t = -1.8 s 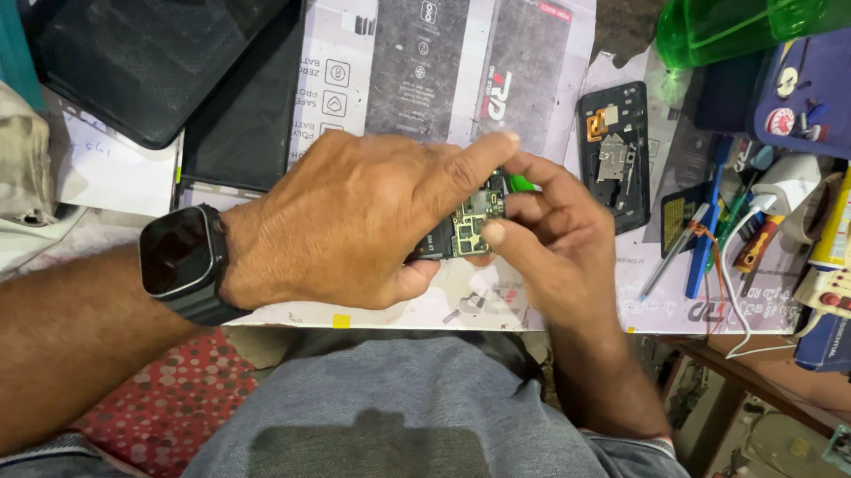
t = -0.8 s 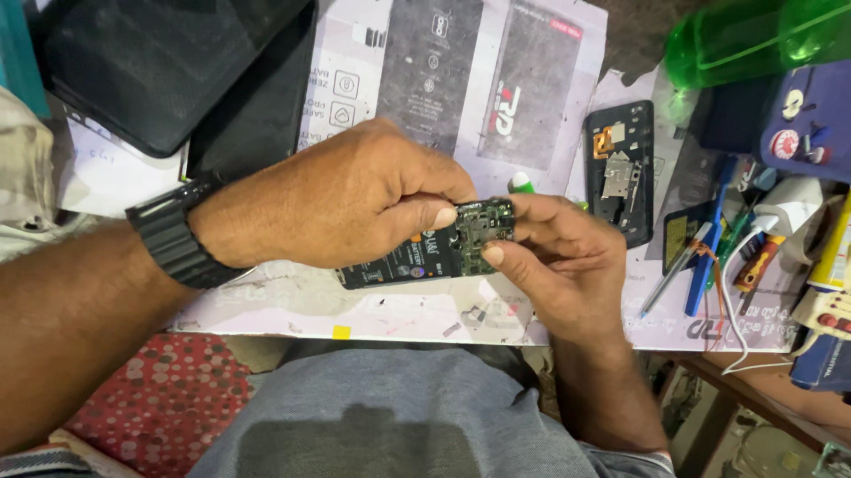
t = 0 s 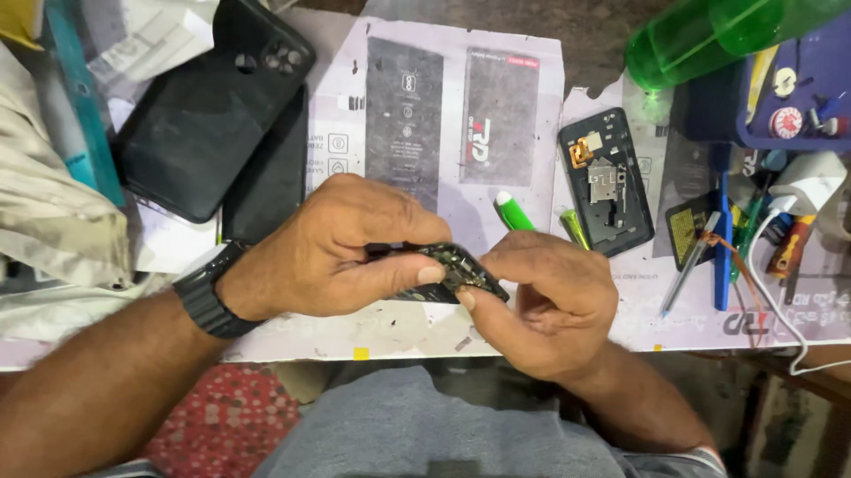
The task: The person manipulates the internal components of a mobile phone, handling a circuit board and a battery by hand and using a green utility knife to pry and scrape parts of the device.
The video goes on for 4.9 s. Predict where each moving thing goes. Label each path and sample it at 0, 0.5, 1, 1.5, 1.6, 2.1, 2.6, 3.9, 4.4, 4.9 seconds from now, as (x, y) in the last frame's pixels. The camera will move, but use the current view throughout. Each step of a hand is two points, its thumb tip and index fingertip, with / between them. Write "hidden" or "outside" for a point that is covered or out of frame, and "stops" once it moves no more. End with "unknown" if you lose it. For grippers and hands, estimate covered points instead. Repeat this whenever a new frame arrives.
opened phone with exposed circuit board and battery: (439, 270) (441, 272) (446, 269) (450, 256) (453, 261) (451, 263) stops
left hand: (437, 276)/(448, 255) (448, 289)/(454, 260) (448, 277)/(447, 252) (440, 250)/(443, 225) (446, 258)/(447, 232) (445, 267)/(457, 232) (440, 269)/(449, 245) (444, 264)/(449, 234) (441, 263)/(446, 239) (437, 263)/(441, 249)
right hand: (469, 294)/(476, 266) (461, 290)/(475, 278) (460, 297)/(479, 265) (471, 275)/(483, 250) (470, 288)/(484, 250) (457, 275)/(486, 265) (451, 276)/(476, 265) (452, 270)/(477, 255) (449, 273)/(474, 262) (445, 276)/(472, 263)

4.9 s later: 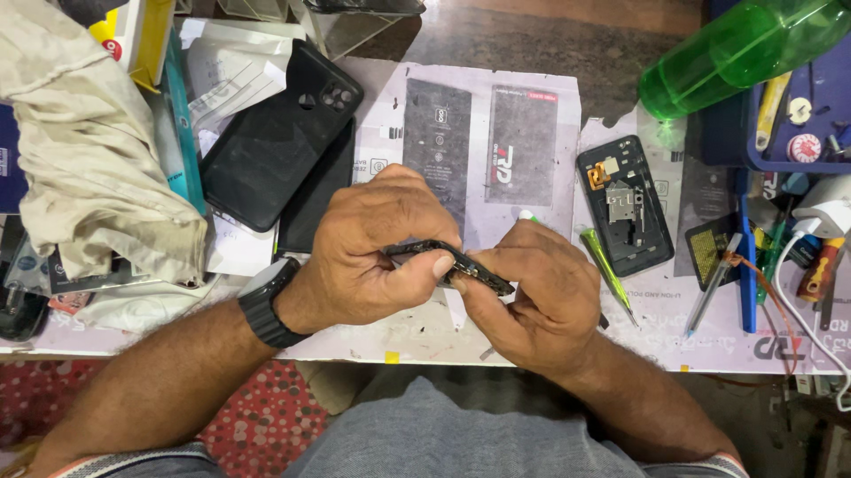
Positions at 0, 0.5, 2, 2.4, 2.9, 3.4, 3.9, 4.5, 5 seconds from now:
opened phone with exposed circuit board and battery: (452, 263) (452, 251) (423, 282) (421, 285) (420, 285) (419, 285) (418, 285) (415, 283) (408, 281)
left hand: (445, 260)/(448, 248) (439, 257)/(459, 192) (439, 247)/(419, 259) (439, 249)/(428, 258) (440, 247)/(417, 260) (439, 248)/(414, 257) (442, 248)/(415, 259) (435, 246)/(417, 249) (430, 242)/(431, 248)
right hand: (454, 276)/(475, 261) (476, 260)/(490, 249) (482, 236)/(472, 239) (479, 240)/(470, 244) (479, 237)/(471, 243) (479, 239)/(470, 240) (475, 241)/(470, 243) (474, 239)/(466, 242) (460, 254)/(467, 229)

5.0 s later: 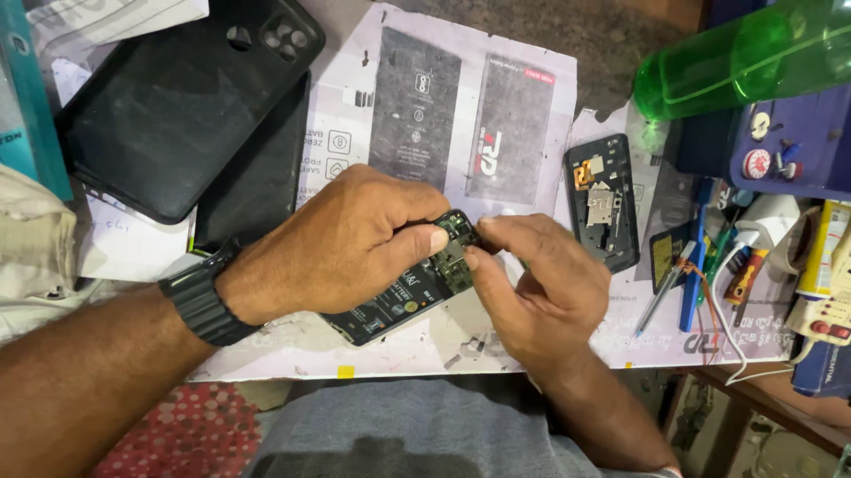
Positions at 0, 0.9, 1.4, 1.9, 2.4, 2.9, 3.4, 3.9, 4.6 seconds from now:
opened phone with exposed circuit board and battery: (406, 283) (404, 285) (403, 284) (400, 285) (395, 289) (405, 290) (400, 294) (432, 260) (447, 262)
left hand: (439, 237)/(435, 240) (442, 239)/(446, 240) (441, 237)/(426, 244) (443, 237)/(421, 248) (440, 245)/(415, 246) (442, 250)/(409, 256) (443, 258)/(435, 261) (459, 218)/(478, 207) (454, 237)/(478, 205)
right hand: (470, 251)/(487, 224) (471, 241)/(475, 228) (470, 238)/(474, 230) (468, 233)/(474, 223) (456, 245)/(470, 233) (481, 244)/(473, 221) (475, 251)/(470, 236) (467, 271)/(480, 207) (462, 282)/(509, 238)

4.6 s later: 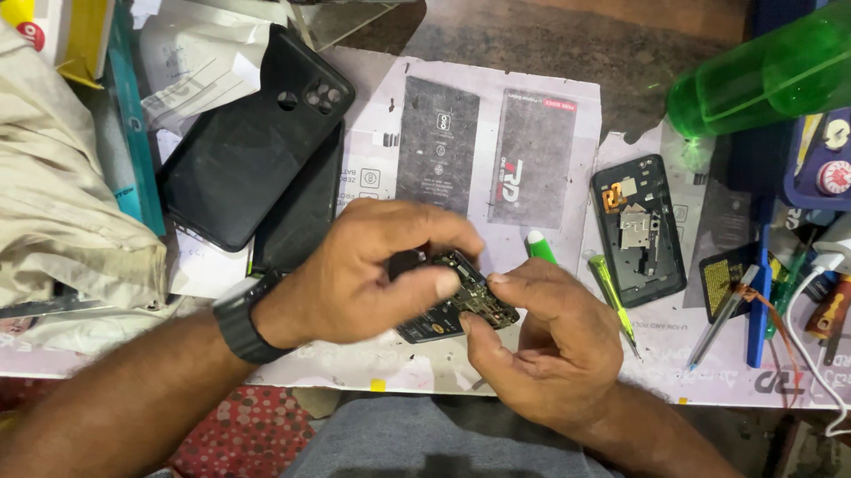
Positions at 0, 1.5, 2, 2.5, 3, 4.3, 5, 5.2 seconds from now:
opened phone with exposed circuit board and battery: (448, 300) (449, 305) (440, 282) (426, 284) (424, 286) stops
left hand: (450, 278)/(472, 248) (448, 281)/(457, 269) (444, 256)/(466, 246) (439, 253)/(451, 250) (436, 255)/(453, 251) (433, 261)/(421, 270) (435, 261)/(431, 260) (436, 261)/(434, 256)
right hand: (471, 318)/(506, 278) (470, 320)/(501, 276) (488, 270)/(495, 222) (477, 267)/(478, 221) (472, 266)/(478, 224) (478, 244)/(475, 234) stops

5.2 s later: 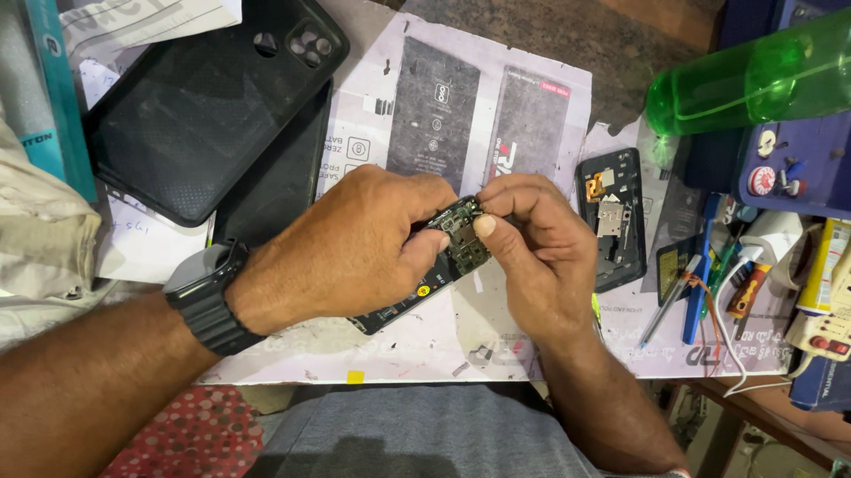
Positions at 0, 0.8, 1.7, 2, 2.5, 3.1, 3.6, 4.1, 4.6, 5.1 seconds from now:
opened phone with exposed circuit board and battery: (422, 270) (419, 269) (415, 272) (415, 273) (428, 285) (427, 289) (423, 283) (416, 282) (425, 281) (423, 285)
left hand: (444, 238)/(440, 232) (435, 236)/(430, 236) (436, 238)/(424, 237) (437, 239)/(425, 238) (444, 260)/(475, 242) (442, 266)/(461, 258) (434, 254)/(458, 242) (445, 245)/(437, 252) (447, 250)/(456, 242) (451, 256)/(457, 246)
right hand: (484, 220)/(484, 214) (476, 221)/(479, 212) (472, 231)/(476, 213) (474, 232)/(478, 210) (496, 246)/(493, 226) (493, 249)/(488, 230) (491, 247)/(498, 232) (472, 254)/(484, 242) (497, 240)/(485, 225) (490, 243)/(475, 230)

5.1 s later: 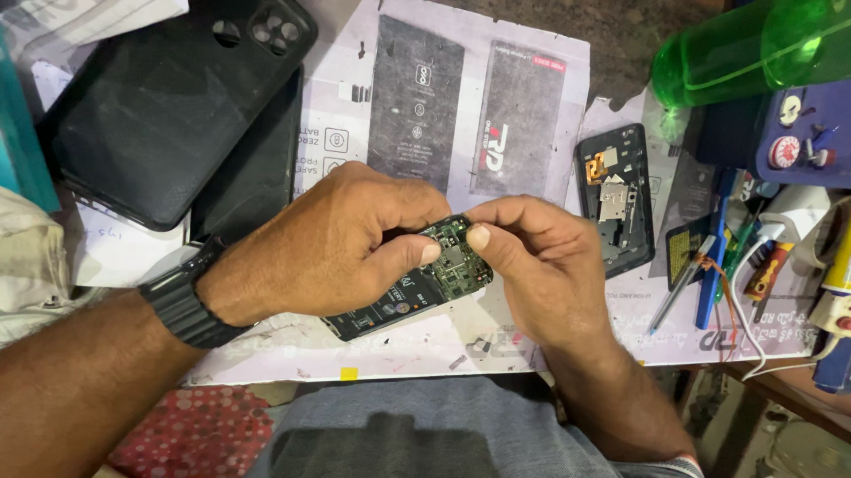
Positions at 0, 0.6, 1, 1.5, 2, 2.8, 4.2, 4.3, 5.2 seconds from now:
opened phone with exposed circuit board and battery: (408, 283) (429, 274) (436, 282) (425, 286) (415, 281) (394, 315) (383, 319) (387, 319) (405, 311)
green utility knife: (536, 225) (536, 225) (536, 225) hidden hidden hidden (560, 367) (557, 350) (550, 343)
left hand: (435, 252)/(442, 241) (452, 244)/(468, 205) (452, 256)/(474, 230) (426, 256)/(468, 178) (434, 245)/(453, 244) (430, 282)/(441, 268) (417, 280)/(417, 282) (422, 282)/(425, 283) (441, 274)/(441, 277)
right hand: (479, 236)/(463, 223) (455, 283)/(480, 224) (454, 287)/(484, 232) (459, 260)/(482, 232) (475, 248)/(481, 219) (523, 274)/(529, 256) (554, 372)/(571, 351) (556, 359)/(568, 324) (529, 340)/(545, 314)

